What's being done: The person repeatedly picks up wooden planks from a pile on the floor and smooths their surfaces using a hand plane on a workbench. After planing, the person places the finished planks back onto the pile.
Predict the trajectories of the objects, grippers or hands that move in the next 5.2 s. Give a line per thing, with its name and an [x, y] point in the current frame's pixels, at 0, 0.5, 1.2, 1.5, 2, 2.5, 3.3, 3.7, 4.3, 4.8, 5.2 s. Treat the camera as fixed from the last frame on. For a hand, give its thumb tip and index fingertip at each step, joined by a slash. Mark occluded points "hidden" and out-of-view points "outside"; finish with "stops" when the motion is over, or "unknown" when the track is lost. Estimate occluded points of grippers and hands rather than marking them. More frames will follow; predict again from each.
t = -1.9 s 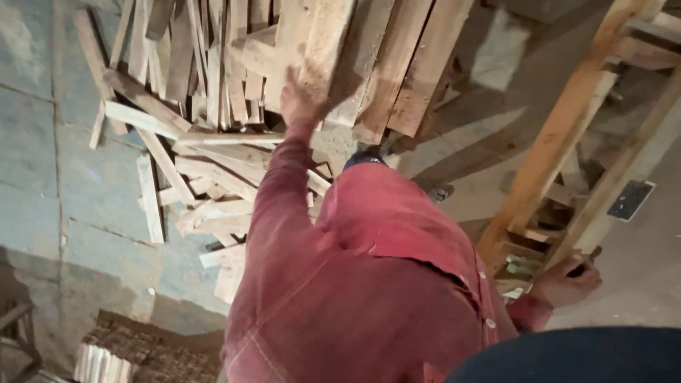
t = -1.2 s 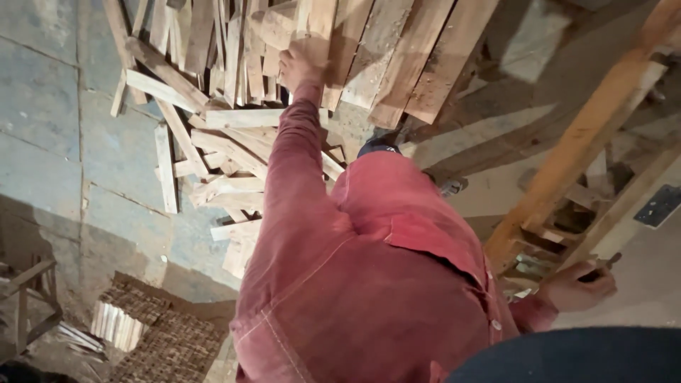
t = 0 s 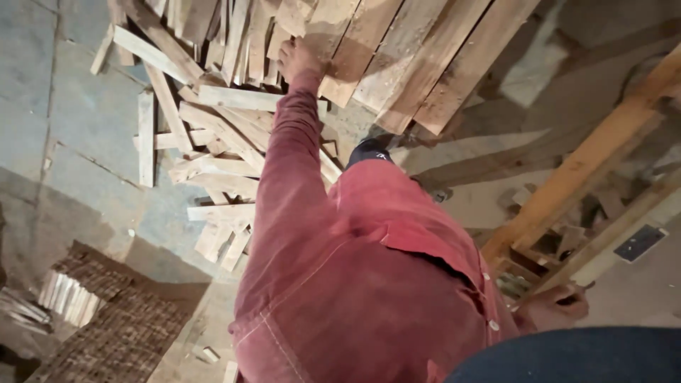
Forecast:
light tan wooden plank: [328, 27] [330, 11] [345, 26] [278, 66] [262, 69] [322, 14] [322, 14] [322, 14] hidden hidden hidden
orange-tan wooden plank: [360, 48] [360, 48] [360, 48] [360, 48] [360, 48] [360, 48] [352, 33] outside [606, 275] [567, 332] [562, 329]
left hand: [331, 63]/[297, 36] [320, 56]/[296, 41] [349, 65]/[316, 21] [268, 83]/[314, 79] [266, 75]/[282, 70] [341, 96]/[311, 61] [317, 88]/[323, 84] [369, 53]/[343, 41] [605, 163]/[599, 136] [680, 280]/outside [674, 242]/outside
right hand: [572, 287]/[574, 290] [565, 287]/[565, 288] [556, 288]/[559, 294] [541, 281]/[545, 285] [562, 269]/[565, 273] [567, 280]/[565, 285] [567, 285]/[567, 287] [564, 284]/[562, 287] [589, 338]/[616, 358] [587, 350]/[602, 369] [559, 330]/[571, 345]

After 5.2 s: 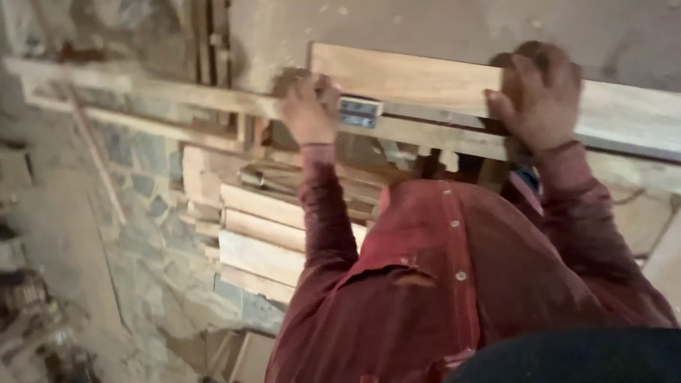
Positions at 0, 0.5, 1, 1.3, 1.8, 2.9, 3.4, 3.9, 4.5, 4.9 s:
orange-tan wooden plank: [495, 94] [483, 93] [497, 103] [523, 122] [553, 128] [588, 18] [565, 49] [548, 118] outside [493, 105]
hinged wooden stop block: [360, 112] [356, 107] [357, 103] [359, 103] [359, 57] stops
left hand: [338, 84]/[316, 72] [367, 123]/[333, 99] [357, 122]/[326, 103] [361, 119]/[336, 102] [457, 142]/[446, 100] [524, 83]/[554, 2] [512, 105]/[535, 29] [507, 114]/[508, 95] [526, 157]/[523, 120] [358, 142]/[330, 129]
right hand: [497, 98]/[520, 67] [503, 96]/[518, 73] [497, 104]/[518, 85] [508, 120]/[539, 97] [534, 127]/[568, 98] [594, 22]/outside [561, 55]/[591, 23] [558, 181]/[578, 164] [521, 143]/outside [459, 133]/[471, 54]

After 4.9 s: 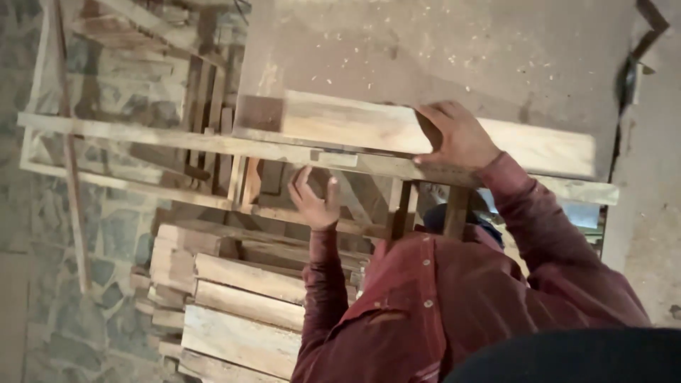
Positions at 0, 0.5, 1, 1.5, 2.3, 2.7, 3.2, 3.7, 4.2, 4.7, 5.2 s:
orange-tan wooden plank: [436, 132] [494, 151] [528, 158] [517, 151] [519, 101] [489, 186] [669, 119] [513, 85] [554, 67] outside outside
left hand: [335, 177]/[311, 165] [346, 168]/[321, 147] [423, 163]/[410, 117] [446, 186]/[449, 130] [447, 152]/[452, 93] [454, 183]/[458, 154] [536, 172]/[521, 147] [523, 173]/[512, 151] [539, 148]/[555, 124] outside outside
right hand: [416, 162]/[416, 101] [479, 174]/[487, 128] [468, 156]/[473, 126] [483, 151]/[505, 126] [486, 108]/[501, 93] [500, 195]/[503, 183] [520, 216]/[531, 203] [502, 181]/[566, 164] [510, 201]/[520, 188] [499, 204]/[507, 195] [502, 207]/[510, 198]

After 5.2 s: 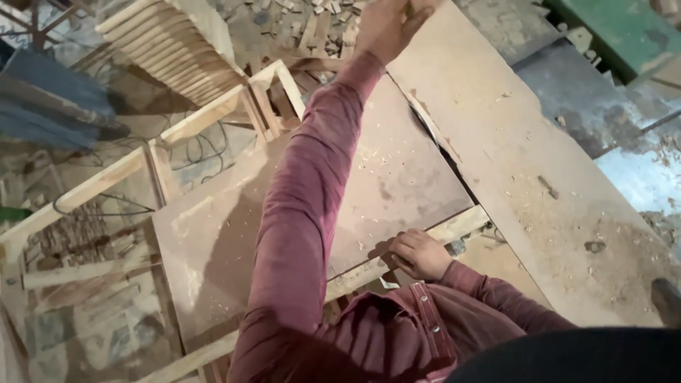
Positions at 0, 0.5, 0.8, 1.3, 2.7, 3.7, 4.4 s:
orange-tan wooden plank: [424, 5] [253, 151] [234, 168] [269, 94] hidden hidden hidden
whitish wooden plank: hidden hidden hidden hidden outside [294, 273] [341, 237]
left hand: [429, 12]/[415, 4] [263, 191]/[236, 169] [292, 224]/[263, 218] [260, 124]/[261, 124] outside [287, 312]/[267, 288] [266, 304]/[230, 304]
right hand: [394, 259]/[392, 250] [385, 266]/[385, 245] [389, 253]/[392, 237] [388, 253]/[393, 238] [383, 203]/[375, 184] [395, 242]/[394, 234] [334, 254]/[324, 227]

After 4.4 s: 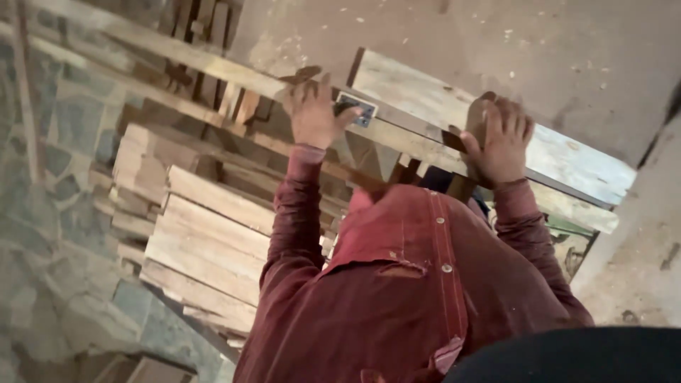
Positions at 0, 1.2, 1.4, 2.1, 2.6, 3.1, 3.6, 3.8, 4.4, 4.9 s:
whitish wooden plank: [492, 128] [497, 131] [489, 125] [473, 127] [504, 139] [518, 148] [525, 147] [528, 149] [526, 153] [527, 179]
left hand: [359, 109]/[329, 72] [362, 102]/[352, 91] [362, 99]/[349, 91] [359, 99]/[340, 82] [407, 110]/[384, 82] [453, 171]/[489, 126] [449, 171]/[494, 125] [448, 171]/[496, 127] [462, 174]/[485, 107] [445, 154]/[457, 143]
right hand: [463, 134]/[490, 101] [464, 140]/[484, 111] [468, 135]/[486, 111] [472, 135]/[487, 117] [481, 138]/[505, 117] [502, 143]/[537, 123] [501, 142]/[534, 122] [502, 142]/[535, 122] [500, 139]/[525, 123] [500, 170]/[513, 162]

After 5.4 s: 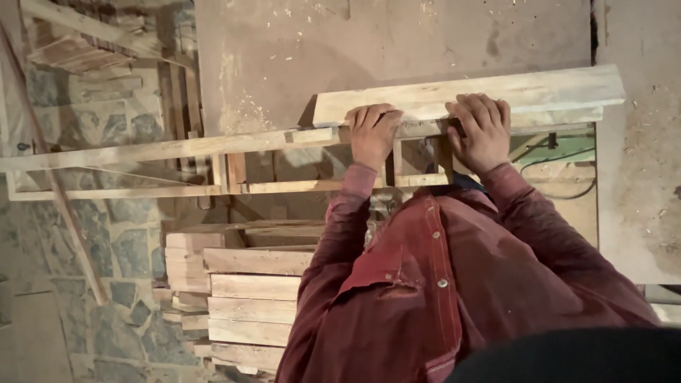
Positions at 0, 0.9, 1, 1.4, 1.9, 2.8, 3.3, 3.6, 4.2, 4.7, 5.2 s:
whitish wooden plank: [468, 96] [457, 92] [458, 92] [469, 95] [467, 93] [269, 289] outside outside stops
left hand: [398, 122]/[399, 114] [400, 122]/[393, 106] [403, 123]/[395, 106] [403, 142]/[385, 109] [337, 150]/[304, 134] [313, 293]/[268, 292] outside outside [329, 358]/[330, 375] [319, 354]/outside [312, 354]/[303, 360]
right hand: [452, 127]/[451, 106] [444, 124]/[451, 99] [444, 123]/[451, 98] [442, 103]/[464, 69] [437, 102]/[460, 80] [341, 217]/[327, 205] [347, 284]/[324, 282] [336, 265]/[314, 255] [372, 203]/[363, 186] [362, 211]/[357, 198] [356, 214]/[350, 203]

